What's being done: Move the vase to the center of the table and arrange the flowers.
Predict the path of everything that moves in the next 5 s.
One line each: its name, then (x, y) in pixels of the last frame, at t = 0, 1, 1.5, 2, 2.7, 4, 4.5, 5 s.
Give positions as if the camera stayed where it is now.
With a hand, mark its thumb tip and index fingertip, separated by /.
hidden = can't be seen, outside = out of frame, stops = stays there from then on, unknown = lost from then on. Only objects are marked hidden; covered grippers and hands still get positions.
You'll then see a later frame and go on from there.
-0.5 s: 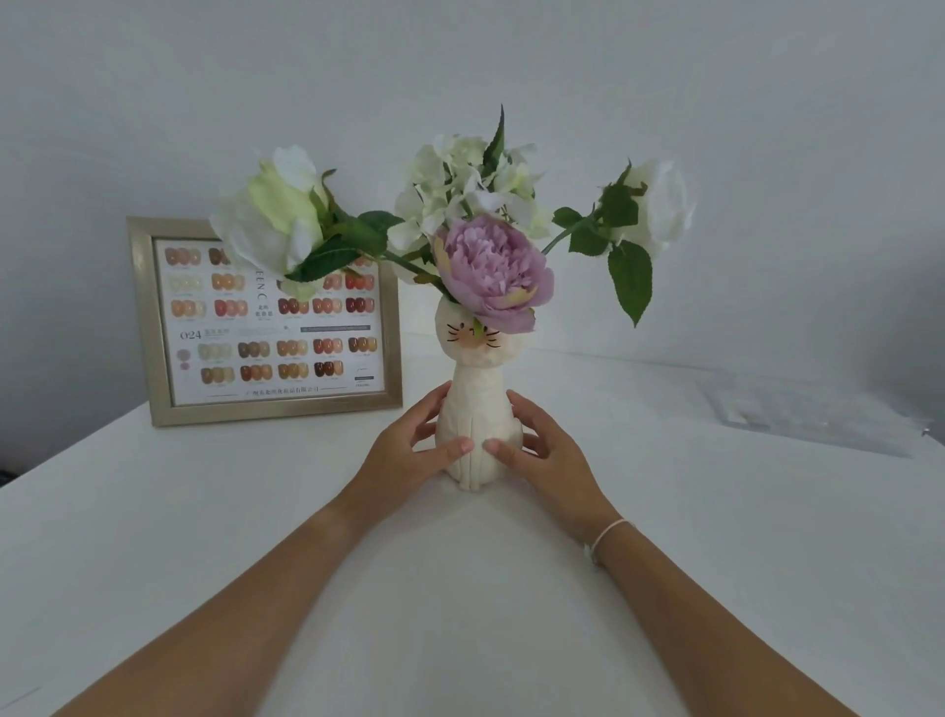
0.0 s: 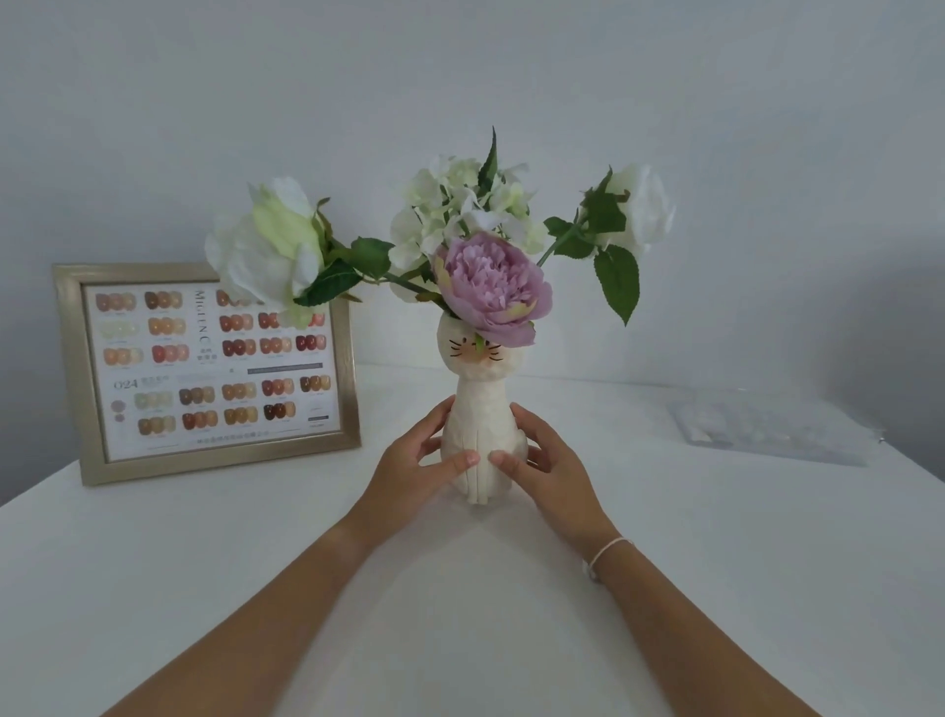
white cat-shaped vase: (481, 414) (563, 363) (566, 363) stops
white rose with yellow-green petals: (270, 248) (434, 239) (440, 241) (440, 240) (440, 240) (497, 234) stops
white rose with green leaves: (636, 210) (698, 216) (705, 222) (708, 221) (708, 221) (639, 231) (644, 236) (651, 233)
left hand: (480, 450)/(469, 394) (562, 391)/(549, 354) (563, 393)/(550, 356) (563, 393)/(545, 354) (490, 342)/(468, 305) (491, 258)/(483, 231) stops
right hand: (490, 453)/(505, 405) (570, 395)/(578, 363) (571, 395)/(580, 365) (572, 395)/(580, 364) (664, 338)/(681, 316) (653, 251)/(643, 233) (651, 261)/(652, 232) (668, 259)/(671, 226)

